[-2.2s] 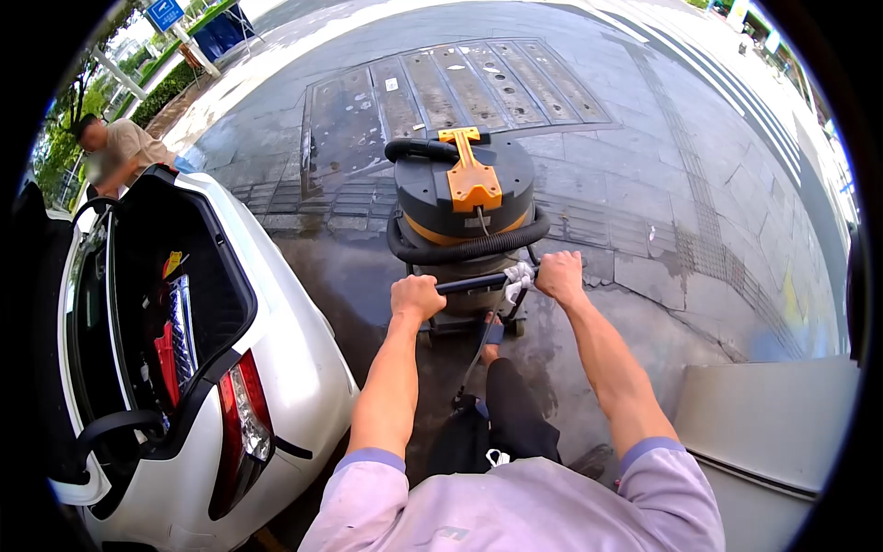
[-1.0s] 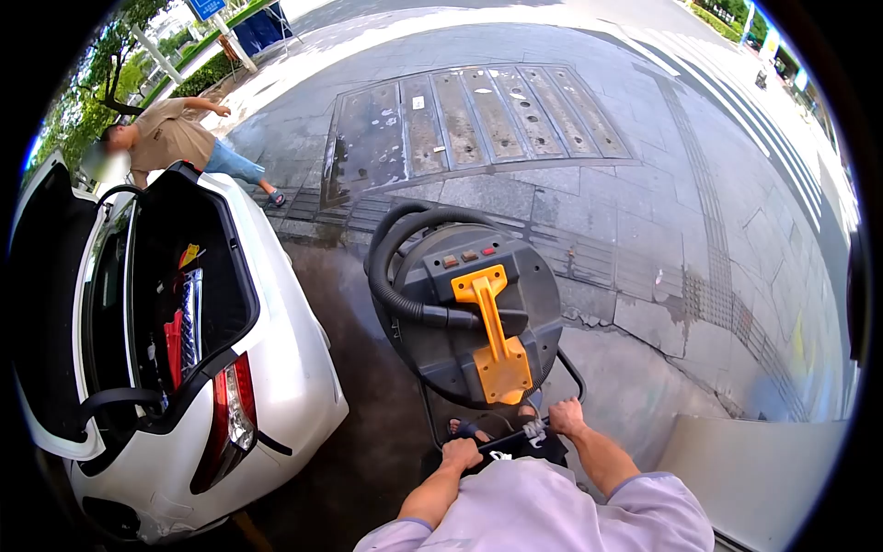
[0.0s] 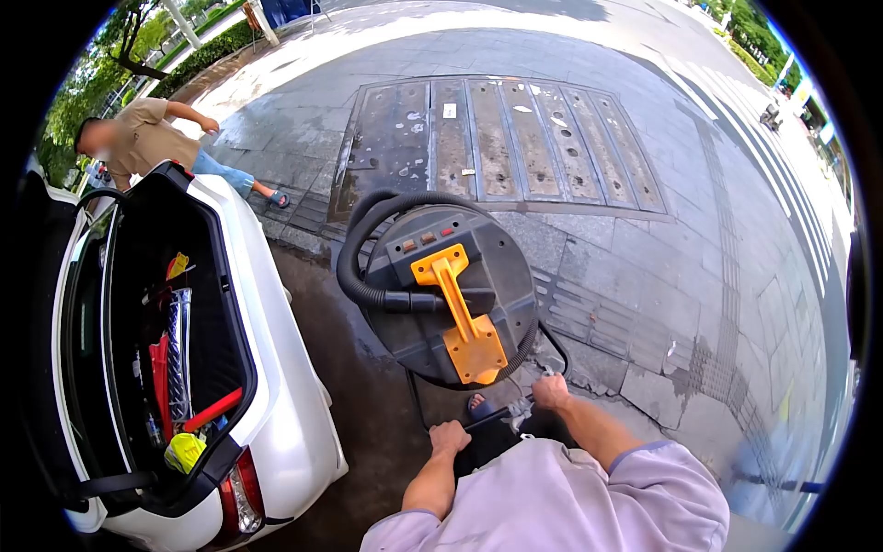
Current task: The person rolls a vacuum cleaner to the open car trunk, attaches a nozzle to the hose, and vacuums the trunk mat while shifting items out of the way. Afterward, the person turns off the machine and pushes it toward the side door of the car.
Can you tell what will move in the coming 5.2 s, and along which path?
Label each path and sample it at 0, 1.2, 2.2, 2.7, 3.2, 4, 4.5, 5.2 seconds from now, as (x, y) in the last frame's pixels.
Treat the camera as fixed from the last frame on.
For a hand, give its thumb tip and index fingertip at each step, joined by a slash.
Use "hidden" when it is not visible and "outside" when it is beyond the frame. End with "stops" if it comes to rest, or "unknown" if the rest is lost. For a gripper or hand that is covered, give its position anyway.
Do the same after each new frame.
grey and orange vacuum cleaner: (450, 294) (368, 225) (364, 254) (375, 266) (366, 227) stops
black vacuum hose with nozzle: (350, 255) (350, 255) (350, 255) (350, 255) (350, 255) (261, 265) (246, 153) (203, 158)
left hand: (462, 435)/(456, 433) (449, 282)/(441, 286) (453, 309)/(428, 307) (463, 312)/(436, 324) (342, 248)/(337, 265) (249, 226)/(233, 240) (206, 127)/(196, 131) (383, 164)/(382, 167)
right hand: (539, 395)/(540, 393) (481, 199)/(477, 198) (463, 137)/(457, 140) (450, 132)/(451, 135) (363, 120)/(365, 124) (270, 174)/(269, 179) (217, 108)/(226, 120) (148, 60)/(136, 77)

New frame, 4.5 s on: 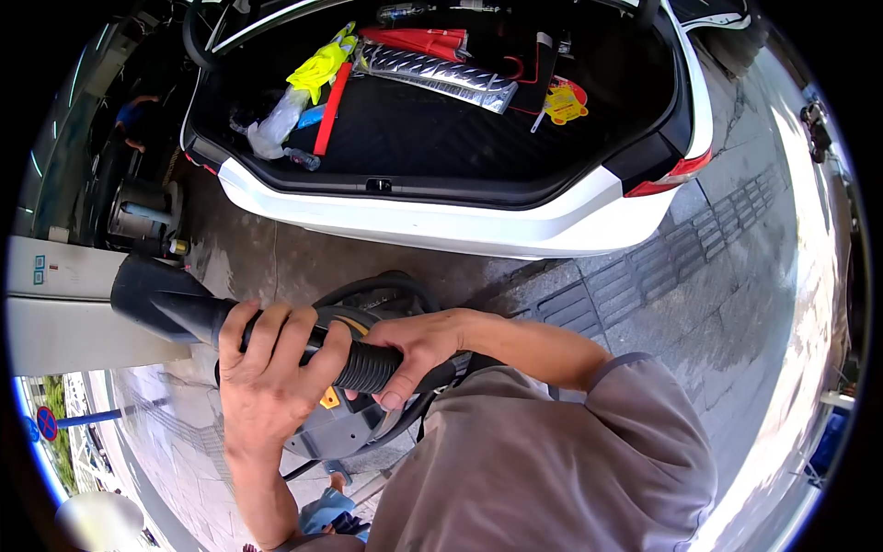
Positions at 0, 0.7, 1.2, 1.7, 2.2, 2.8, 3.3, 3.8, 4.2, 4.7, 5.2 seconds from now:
black vacuum hose with nozzle: (345, 362) (331, 358) (295, 533) (488, 489) (518, 288) (539, 213) (630, 230) (502, 127) (363, 202) (433, 160) (433, 139)
left hand: (310, 353)/(320, 323) (354, 447)/(363, 444) (189, 397)/(195, 382) (422, 348)/(415, 324) (356, 381)/(315, 369) (339, 353)/(296, 345) (338, 349)/(310, 333) (324, 267)/(321, 268) (266, 143)/(296, 105) (346, 98)/(340, 102) (397, 129)/(397, 142)

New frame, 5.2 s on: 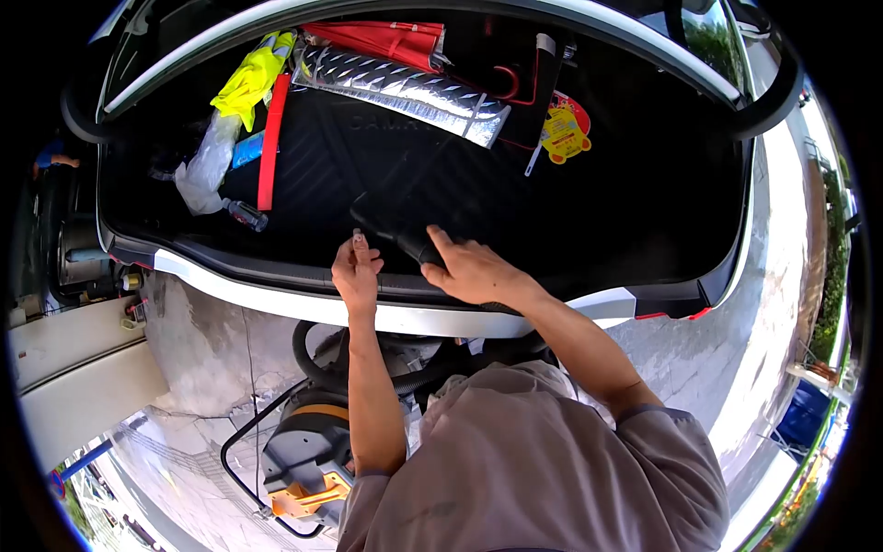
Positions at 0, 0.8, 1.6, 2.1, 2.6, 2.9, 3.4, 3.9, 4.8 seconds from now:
black vacuum hose with nozzle: (421, 251) (510, 254) (442, 216) (448, 214) (433, 212) (425, 227) (399, 205) (348, 205) (350, 196)
left hand: (366, 227)/(367, 234) (330, 236)/(333, 240) (328, 236)/(330, 241) (330, 237)/(332, 241) (335, 243)/(334, 243) stops
right hand: (439, 230)/(452, 193) (423, 184)/(439, 155) (375, 198)/(361, 159) (372, 181)/(371, 151) (295, 123)/(303, 98) (304, 177)/(305, 149) (356, 219)/(349, 198) (238, 188)/(239, 165) (238, 176)/(241, 152)

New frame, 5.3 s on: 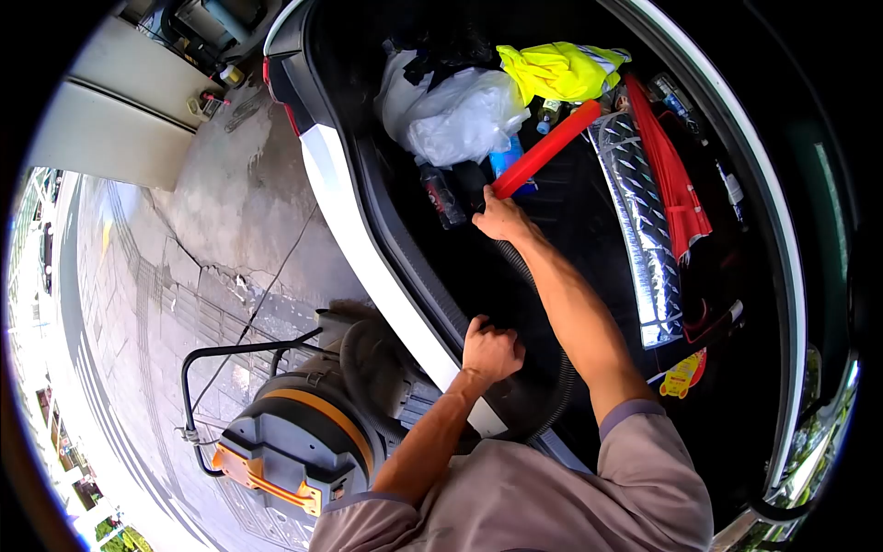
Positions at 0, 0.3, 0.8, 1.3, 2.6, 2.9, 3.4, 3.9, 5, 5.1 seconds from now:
black vacuum hose with nozzle: (563, 379) (559, 359) (503, 245) (573, 275) (570, 281) (572, 285) (572, 276) (567, 296) (570, 289) (569, 288)
translucent white plastic bag: (465, 116) (467, 108) (469, 110) (476, 107) (473, 111) (471, 117) (582, 38) (579, 50) stops
blue wipes packet: (509, 160) (509, 160) (509, 160) (509, 160) (509, 160) (509, 160) (509, 160) (509, 160) (634, 67) (638, 89)
left hand: (512, 335)/(507, 335) (470, 163)/(441, 127) (464, 143)/(439, 100) (455, 140)/(446, 95) (466, 121)/(443, 103) (469, 121)/(448, 109) (586, 30)/outside (524, 184)/(494, 161) (641, 82)/(604, 36) (633, 80)/(604, 63)
right hand: (476, 212)/(492, 181) (476, 211)/(491, 178) (509, 266)/(515, 226) (579, 226)/(581, 223) stops

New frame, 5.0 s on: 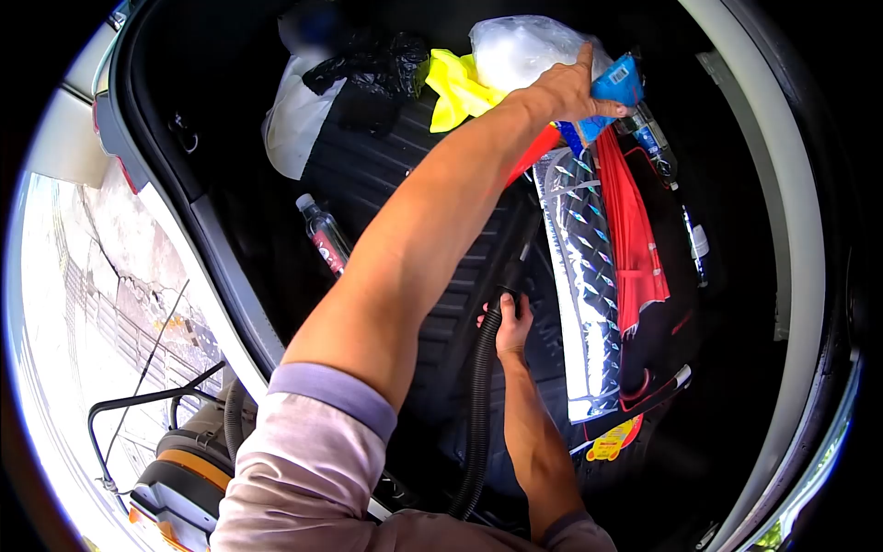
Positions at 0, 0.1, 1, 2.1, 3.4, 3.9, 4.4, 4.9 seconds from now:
black vacuum hose with nozzle: (483, 373) (481, 372) (483, 383) (483, 374) (485, 375) (498, 451) (476, 419) (443, 406)
blue wipes packet: (613, 91) (612, 120) (590, 130) stops
clear water bottle with red label: (326, 236) (326, 236) (387, 237) (609, 197) stops
long red plastic case: (535, 152) (535, 152) (535, 152) (495, 206) hidden hidden hidden hidden
left hand: (626, 117)/(582, 44) (614, 113)/(575, 81) (404, 247)/(385, 216) (455, 282)/(444, 256) (428, 293)/(410, 263) (427, 296)/(410, 265) (426, 292)/(410, 261) (430, 306)/(407, 272)
right hand: (506, 291)/(506, 288) (505, 289)/(504, 287) (507, 288)/(504, 289) (507, 287)/(504, 285) (499, 287)/(510, 275) (423, 241)/(446, 196) (394, 212)/(419, 173) (322, 214)/(332, 169)

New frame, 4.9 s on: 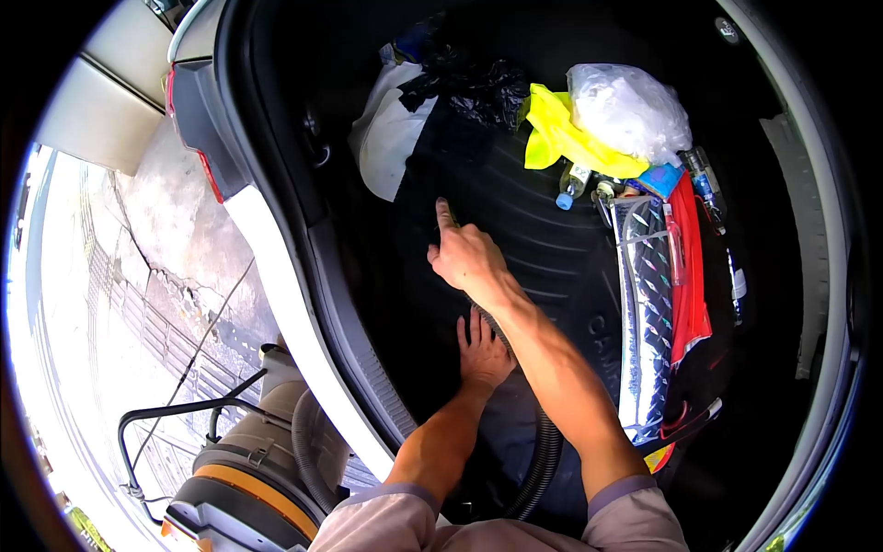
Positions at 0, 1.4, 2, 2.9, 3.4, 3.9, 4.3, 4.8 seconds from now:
black vacuum hose with nozzle: (546, 442) (561, 498) (574, 499) (576, 496) (561, 518) (549, 523) outside (506, 507)
left hand: (515, 340)/(496, 306) (518, 332)/(505, 301) (519, 331)/(505, 301) (519, 332)/(504, 302) (519, 337)/(505, 303) (501, 367)/(497, 332) (450, 426)/(448, 418) (444, 426)/(440, 424)
right hand: (435, 248)/(444, 201) (535, 273)/(569, 249) (578, 287)/(609, 262) (522, 293)/(547, 254) (517, 328)/(544, 286) (500, 383)/(518, 326) (513, 476)/(518, 435) (446, 359)/(451, 306)

